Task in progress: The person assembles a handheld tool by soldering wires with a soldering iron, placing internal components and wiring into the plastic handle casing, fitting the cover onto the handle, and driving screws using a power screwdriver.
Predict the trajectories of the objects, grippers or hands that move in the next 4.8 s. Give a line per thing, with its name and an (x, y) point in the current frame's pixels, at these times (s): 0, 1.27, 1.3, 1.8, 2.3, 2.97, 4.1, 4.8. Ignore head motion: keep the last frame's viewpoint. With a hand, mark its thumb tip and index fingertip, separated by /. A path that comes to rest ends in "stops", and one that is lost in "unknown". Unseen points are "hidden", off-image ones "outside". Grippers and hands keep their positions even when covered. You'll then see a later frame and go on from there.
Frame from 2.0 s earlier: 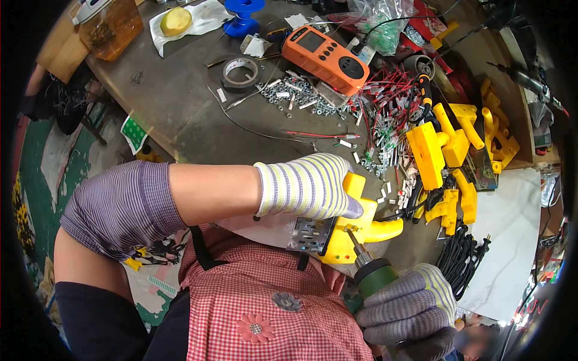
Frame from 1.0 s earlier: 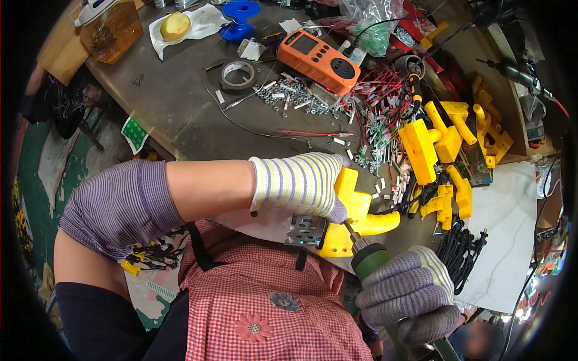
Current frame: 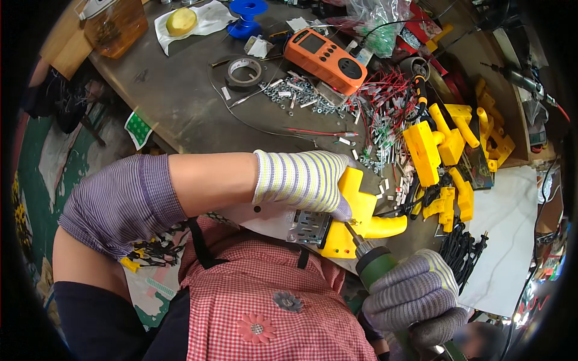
green power screwdriver: (388, 283) (461, 187) (462, 188) (472, 252) (473, 283) (459, 301) (455, 257) (466, 236)
yellow tool casing with metal heating plate: (349, 219) (347, 217) (348, 216) (367, 232) (367, 232) (367, 232) (343, 217) (345, 216)
left hand: (345, 222)/(348, 171) (345, 214)/(353, 161) (344, 215)/(352, 161) (363, 204)/(369, 189) (378, 228)/(391, 225) (359, 262)/(371, 248) (303, 246)/(332, 169) (305, 247)/(332, 175)
right hand: (423, 336)/(409, 325) (472, 230)/(461, 154) (472, 231)/(461, 154) (495, 299)/(508, 254) (491, 335)/(516, 287) (489, 343)/(508, 302) (464, 334)/(502, 232) (479, 298)/(455, 220)

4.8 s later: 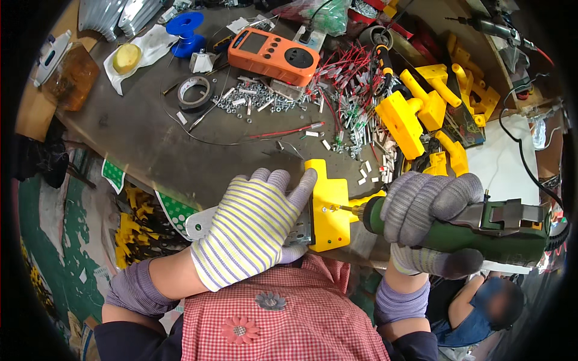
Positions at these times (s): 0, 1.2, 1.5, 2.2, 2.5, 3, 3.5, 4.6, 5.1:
green power screwdriver: (452, 227) (446, 211) stops
yellow tool casing with metal heating plate: (327, 211) (308, 198) (309, 212) (336, 230) (328, 230) (327, 231) (327, 232) (325, 229) (320, 229)
black power cord: hidden (397, 173) (385, 184) (404, 242) (408, 244) (404, 245) (404, 244) (410, 228) (410, 227)
left hand: (296, 249)/(305, 172) (260, 222)/(296, 210) (261, 232)/(297, 225) (329, 270)/(341, 220) (323, 248)/(336, 239) (321, 244)/(334, 235) (321, 242)/(333, 231) (322, 230)/(335, 221) (323, 247)/(334, 237)
right hand: (477, 290)/(440, 204) (408, 190)/(411, 174) (388, 188)/(390, 170) (385, 251)/(391, 243) (385, 250)/(388, 244) (385, 253)/(388, 244) (387, 246)/(391, 240) (367, 228)/(372, 217) (360, 226)/(354, 216)

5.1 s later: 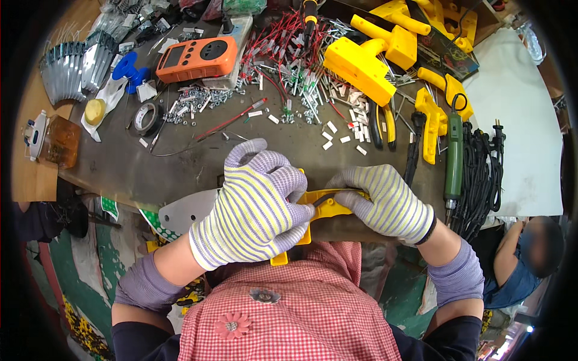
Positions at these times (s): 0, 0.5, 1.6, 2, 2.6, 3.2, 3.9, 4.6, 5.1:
yellow tool casing with metal heating plate: (289, 209) (286, 204) (261, 210) (264, 211) (284, 205) (275, 206) (278, 202) (287, 207) (284, 210)
yellow handle cover: (432, 118) (432, 118) (432, 118) (432, 118) (432, 118) (427, 109) (489, 169) (332, 213) (304, 199)
black power cord: (402, 185) (403, 185) (400, 186) (400, 185) (405, 172) stops
left hand: (298, 229)/(305, 215) (289, 242)/(301, 213) (285, 240)/(285, 212) (290, 245)/(283, 223) (292, 236)/(292, 209) (274, 241)/(286, 215) (280, 238)/(291, 209) (259, 226)/(272, 182) (245, 223)/(250, 178)
right hand: (339, 197)/(331, 187) (338, 192)/(334, 185) (266, 210)/(271, 195) (264, 218)/(262, 199) (302, 183)/(292, 173) (425, 121)/(439, 105) (468, 187)/(444, 147) (316, 209)/(342, 173) (329, 197)/(322, 167)

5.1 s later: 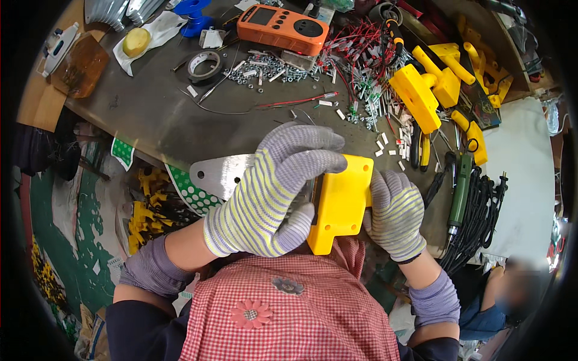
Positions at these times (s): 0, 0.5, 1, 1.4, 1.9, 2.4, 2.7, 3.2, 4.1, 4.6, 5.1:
yellow tool casing with metal heating plate: (321, 203) (327, 202) (317, 193) (312, 187) (316, 174) (315, 178) (312, 192) (329, 188) stops
yellow handle cover: (344, 197) (341, 196) (330, 193) (328, 190) (327, 173) (325, 176) (322, 189) (335, 188) stops
long silver screw: hidden hidden hidden hidden hidden hidden hidden hidden (384, 149) (409, 156) (386, 138)
left hand: (308, 206)/(333, 164) (311, 238)/(360, 196) (305, 243)/(344, 192) (301, 230)/(334, 196) (309, 227)/(333, 212) (303, 237)/(331, 226) (301, 259)/(324, 239) (368, 136)/(361, 126) (374, 140)/(378, 137) (378, 175)/(389, 163) (379, 138)/(383, 127)
right hand: (366, 200)/(371, 172) (371, 192)/(374, 169) (374, 159)/(376, 165) (358, 160)/(357, 162) (349, 150)/(353, 148) (353, 163)/(362, 175) (397, 158)/(405, 151) (400, 130)/(401, 124) (384, 229)/(374, 220) (382, 237)/(377, 224) (383, 140)/(379, 124)

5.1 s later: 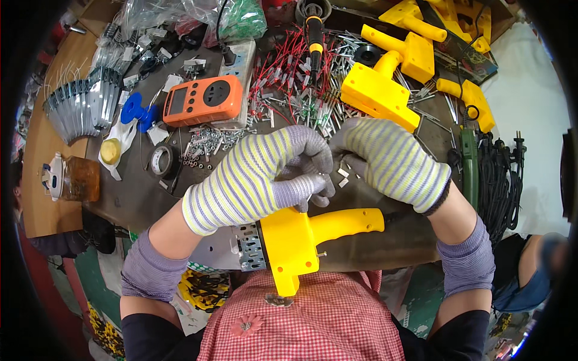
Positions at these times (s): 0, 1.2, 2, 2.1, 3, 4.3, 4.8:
long silver screw: (312, 194) hidden (310, 210) stops
left hand: (318, 184)/(320, 170) (356, 204)/(355, 190) (215, 166)/(215, 160) (226, 156)/(225, 146) (252, 204)/(256, 195) (259, 248)/(260, 236) (277, 284)/(277, 271)
right hand: (348, 163)/(337, 147) (339, 168)/(331, 159) (278, 145)/(272, 124) (300, 152)/(289, 136) (320, 166)/(307, 152) (332, 270)/(322, 261) (324, 225)/(310, 212)

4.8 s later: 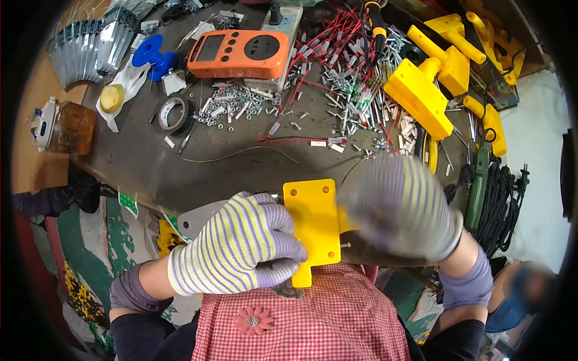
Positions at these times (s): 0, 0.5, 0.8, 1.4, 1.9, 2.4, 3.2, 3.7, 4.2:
green power screwdriver: (477, 191) (477, 191) (477, 191) (477, 191) (477, 191) (477, 191) (477, 191) (492, 194) (481, 289)
yellow tool casing with metal heating plate: (307, 223) (307, 223) (307, 223) (309, 235) (308, 234) (304, 235) (295, 210) (298, 208) (303, 208)
yellow handle cover: (314, 222) (314, 222) (314, 222) (316, 234) (316, 235) (313, 236) (304, 206) (306, 205) (310, 205)
left hand: (294, 270)/(296, 256) (288, 131)/(287, 125) (301, 125)/(296, 120) (386, 210)/(386, 197) (343, 204)/(364, 181) (359, 224)/(372, 188) (359, 232)/(373, 199) (369, 227)/(373, 195) (373, 228)/(373, 205)
right hand: (356, 212)/(346, 197) (333, 110)/(322, 87) (422, 177)/(428, 168) (396, 253)/(395, 245) (335, 258)/(336, 246) (346, 257)/(351, 249) (375, 238)/(379, 230) (485, 206)/(497, 186) (471, 329)/(508, 229)

